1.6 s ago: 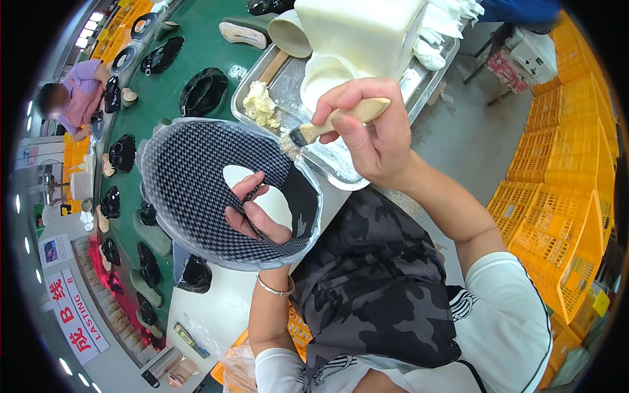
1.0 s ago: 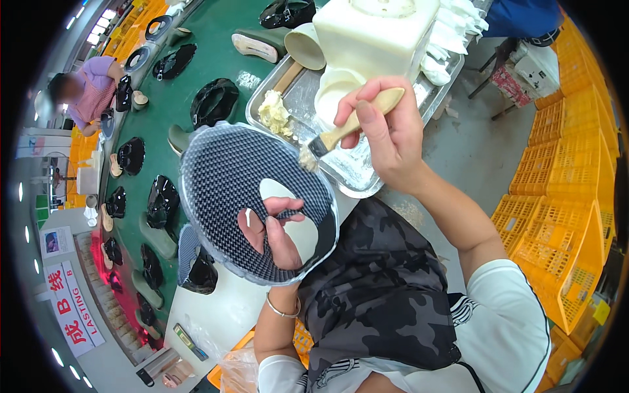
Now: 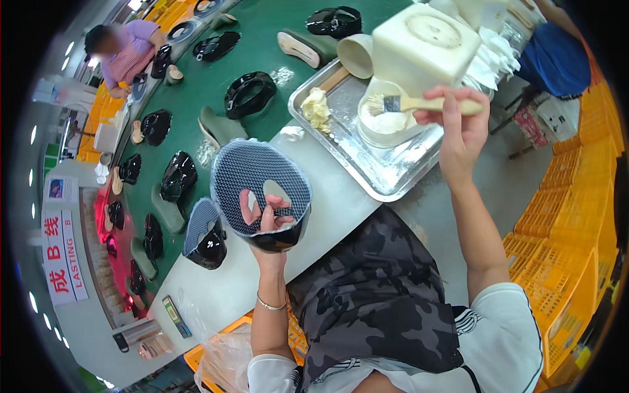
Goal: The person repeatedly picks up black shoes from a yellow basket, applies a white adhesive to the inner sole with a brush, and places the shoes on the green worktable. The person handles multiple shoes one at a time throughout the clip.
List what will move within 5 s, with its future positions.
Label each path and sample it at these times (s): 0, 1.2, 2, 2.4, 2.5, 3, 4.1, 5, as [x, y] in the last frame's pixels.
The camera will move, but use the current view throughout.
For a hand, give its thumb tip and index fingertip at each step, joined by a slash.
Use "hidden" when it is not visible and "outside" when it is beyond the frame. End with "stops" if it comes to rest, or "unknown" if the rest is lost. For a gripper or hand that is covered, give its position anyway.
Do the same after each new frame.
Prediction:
black patent shoe upper with mesh lining: [261, 195] [263, 253] [285, 248] [265, 239] [234, 210] [249, 188] stops
black patent shoe upper with mesh lining: hidden hidden hidden hidden hidden hidden [261, 370] [274, 360]
wooden-handled glue brush: [423, 104] [416, 131] stops
small white cloth wad: [292, 132] hidden [313, 172] [354, 139] [368, 149] [467, 139] hidden hidden
clear plastic bag: [224, 361] [224, 361] [224, 361] [224, 361] [224, 361] [224, 361] [224, 361] [243, 372]
left hand: [269, 208]/[246, 188] [260, 280]/[264, 259] [283, 276]/[292, 258] [251, 240]/[246, 216] [245, 220]/[231, 199] [252, 213]/[244, 199] [231, 360]/[228, 356] [273, 353]/[269, 353]
right hand: [451, 97]/[454, 92] [301, 131]/[291, 126] [299, 187]/[299, 181] [335, 147]/[335, 139] [354, 155]/[352, 146] [459, 136]/[462, 130] [296, 306]/[299, 305] [272, 334]/[265, 335]

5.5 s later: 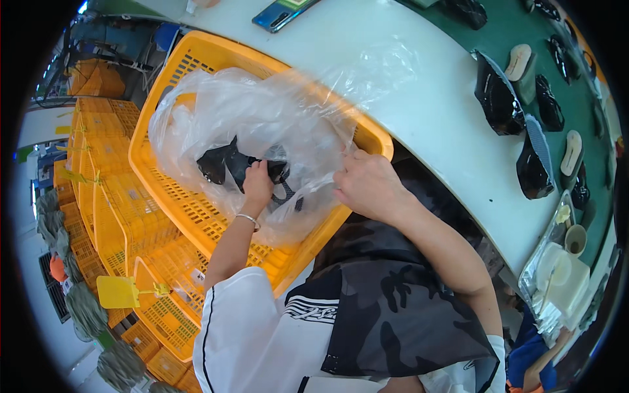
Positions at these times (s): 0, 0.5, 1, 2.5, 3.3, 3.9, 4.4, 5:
black patent shoe upper with mesh lining: [246, 167] [262, 98] [493, 191] [506, 190] [512, 188] [501, 185] stops
clear plastic bag: [254, 147] [291, 196] hidden hidden hidden hidden hidden hidden
left hand: [265, 176]/[265, 161] [186, 104]/[180, 52] [437, 105]/[457, 66] unknown
right hand: [340, 191]/[348, 182] [336, 189]/[348, 180] [446, 203]/[440, 173] [463, 183]/[484, 160] [465, 184]/[486, 162] [460, 184]/[483, 157] stops

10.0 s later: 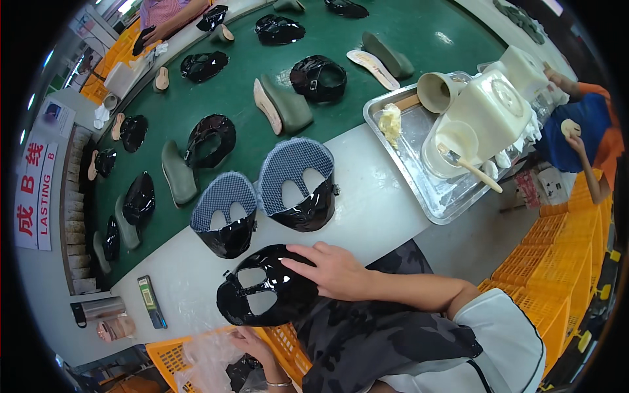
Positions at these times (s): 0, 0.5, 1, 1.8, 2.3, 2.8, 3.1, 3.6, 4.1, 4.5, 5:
black patent shoe upper with mesh lining: [297, 185] [297, 185] [320, 155] [408, 30] [394, 52] stops
black patent shoe upper with mesh lining: [267, 285] [277, 284] [277, 284] [277, 284] [277, 284] [263, 290] [298, 261] [329, 209] stops
stack of black patent shoe uppers: [246, 373] [246, 373] [246, 373] [246, 373] [246, 373] [246, 373] [246, 373] [258, 374] hidden hidden hidden
left hand: [237, 326]/[241, 330] [236, 320]/[243, 326] [243, 321]/[243, 321] [246, 333]/[246, 337] [245, 330]/[248, 331] [256, 327]/[254, 325] [253, 351]/[252, 347] [268, 357]/[246, 367] [271, 328]/[252, 321] [293, 306]/[274, 291] [284, 324]/[261, 305]
right hand: [318, 281]/[290, 262] [346, 208]/[333, 205] [375, 171]/[377, 178] [413, 31]/[422, 34] [391, 29]/[394, 28] [284, 308]/[243, 316] [303, 282]/[282, 281] [324, 279]/[303, 280] [271, 311]/[261, 306] [271, 312]/[267, 307] [269, 310]/[266, 305]

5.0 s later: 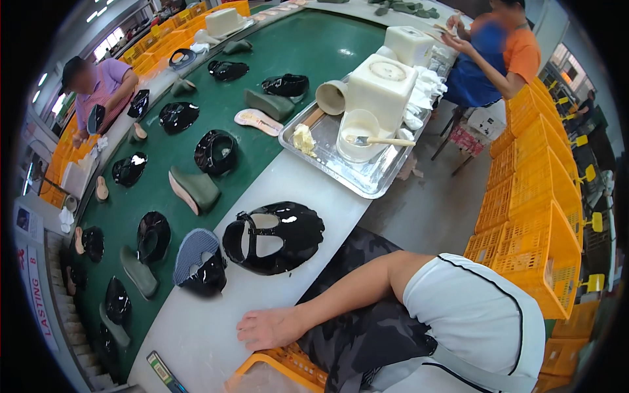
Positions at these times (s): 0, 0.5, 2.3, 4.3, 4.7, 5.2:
stack of black patent shoe uppers: hidden outside [203, 348] [198, 334] stops
clear plastic bag: [260, 381] outside outside stops
left hand: [292, 361]/[264, 353] outside [188, 381]/[187, 376] [338, 303]/[326, 293] [330, 302]/[319, 296] [336, 294]/[329, 290]
right hand: [264, 347]/[259, 343] outside [254, 351]/[236, 340] [230, 310]/[224, 316] [275, 324]/[289, 326] [327, 302]/[325, 300]

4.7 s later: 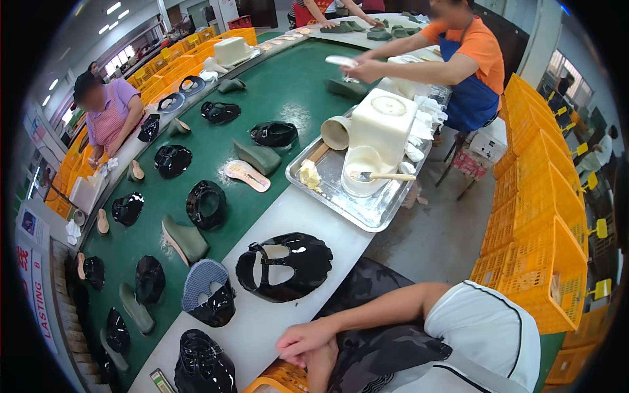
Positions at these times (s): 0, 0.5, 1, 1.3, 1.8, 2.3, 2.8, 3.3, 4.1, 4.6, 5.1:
black patent shoe upper with mesh lining: [208, 293] [208, 293] [208, 293] [208, 293] [208, 293] [208, 293] [208, 293] [208, 293] [208, 293] [203, 240] [293, 79]
left hand: [337, 333]/[325, 326] [343, 325]/[336, 321] [325, 323]/[329, 323] [320, 324]/[320, 324] [323, 323]/[329, 326] [328, 325]/[330, 331] [332, 325]/[338, 328] [334, 325]/[334, 324] [347, 329]/[337, 322] [344, 331]/[333, 322] [333, 325]/[323, 319]
right hand: [282, 354]/[296, 356] [333, 333]/[332, 331] [328, 327]/[317, 324] [328, 324]/[316, 320] [336, 306]/[328, 307] [331, 323]/[318, 319] [334, 309]/[328, 310] [366, 257]/[360, 264] [238, 308]/[236, 318] [246, 230]/[238, 246] [294, 81]/[313, 78]

